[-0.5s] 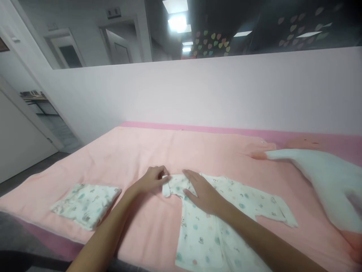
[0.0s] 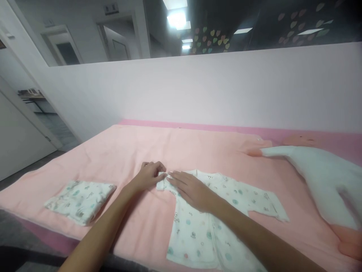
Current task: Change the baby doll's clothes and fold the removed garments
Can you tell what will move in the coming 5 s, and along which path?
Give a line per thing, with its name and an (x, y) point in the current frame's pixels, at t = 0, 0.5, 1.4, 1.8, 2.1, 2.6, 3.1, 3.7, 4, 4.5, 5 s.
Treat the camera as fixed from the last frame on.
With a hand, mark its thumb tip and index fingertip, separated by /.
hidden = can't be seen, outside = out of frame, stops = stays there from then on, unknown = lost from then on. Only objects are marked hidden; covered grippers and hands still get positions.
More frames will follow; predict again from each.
white patterned baby shirt: (209, 218) (210, 218) (210, 212) (211, 215) (214, 217) (210, 221) (216, 223) (215, 220) (214, 220) (218, 222) (217, 222)
left hand: (167, 173)/(164, 173) (164, 170)/(162, 172) (162, 175)/(156, 175) (165, 179)/(153, 183) (167, 174)/(156, 179) (186, 167)/(176, 172) (210, 175)/(209, 179) (206, 190)/(209, 184) (213, 213)/(218, 189) (201, 203)/(203, 181) (214, 211)/(222, 202)
right hand: (181, 190)/(167, 179) (172, 199)/(155, 192) (272, 196)/(278, 198) (270, 201)/(288, 200) (262, 184)/(263, 183) (203, 181)/(206, 175) (215, 182)/(219, 185) (228, 190)/(225, 177) (223, 209)/(214, 186) (244, 198)/(242, 190) (233, 196)/(239, 202)

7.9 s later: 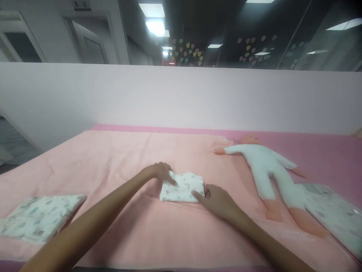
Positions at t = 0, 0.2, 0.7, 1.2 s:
white patterned baby shirt: (183, 187) (182, 189) (124, 188) (40, 222)
right hand: (194, 191)/(205, 202) (190, 195)/(195, 186) (138, 183)/(150, 168) (65, 208)/(83, 188)

